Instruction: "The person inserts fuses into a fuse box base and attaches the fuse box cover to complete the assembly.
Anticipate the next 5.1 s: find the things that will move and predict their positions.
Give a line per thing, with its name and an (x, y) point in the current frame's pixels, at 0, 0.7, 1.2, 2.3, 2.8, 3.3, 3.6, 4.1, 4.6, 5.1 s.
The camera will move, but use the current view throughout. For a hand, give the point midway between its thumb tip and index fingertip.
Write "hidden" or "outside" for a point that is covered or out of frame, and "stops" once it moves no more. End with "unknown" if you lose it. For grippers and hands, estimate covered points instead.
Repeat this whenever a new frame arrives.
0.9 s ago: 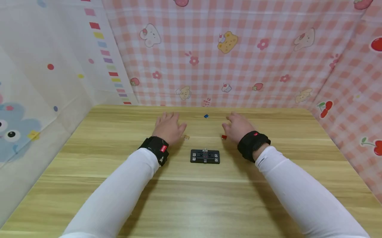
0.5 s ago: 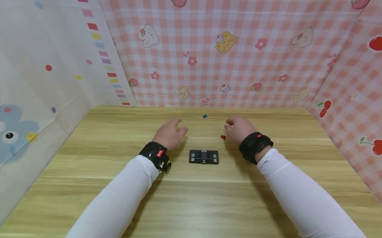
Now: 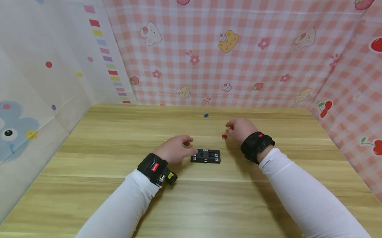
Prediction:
red blade fuse: (224, 136) (224, 136) (224, 137) hidden hidden hidden (219, 134) (217, 135) (213, 136) (206, 141)
left hand: (194, 143) (195, 155) stops
right hand: (224, 128) (221, 131) (221, 135) (221, 136) (221, 136) (220, 135) (218, 134) (216, 133) (210, 137) (203, 141)

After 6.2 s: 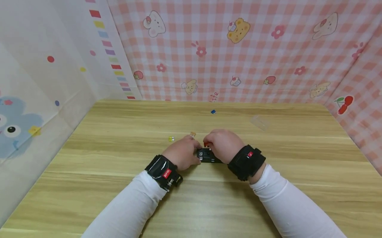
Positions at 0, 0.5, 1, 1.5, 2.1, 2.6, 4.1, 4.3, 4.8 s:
right hand: (205, 144) (205, 145) (205, 147) (205, 147) (205, 149) (206, 150) (206, 150) (206, 151) (215, 146)

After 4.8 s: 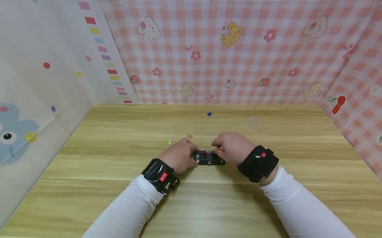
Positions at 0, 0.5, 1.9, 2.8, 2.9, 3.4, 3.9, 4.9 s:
right hand: (211, 148) (217, 146) (207, 111) (207, 116) stops

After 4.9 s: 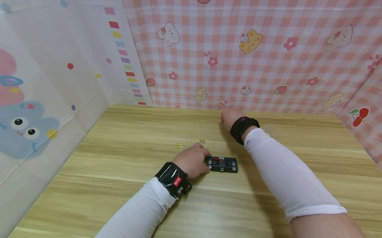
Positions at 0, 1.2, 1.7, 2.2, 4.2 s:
blue blade fuse: hidden (222, 132) (225, 140) (226, 145) (227, 154)
right hand: (221, 122) (220, 131) (222, 139) (223, 144) (224, 152)

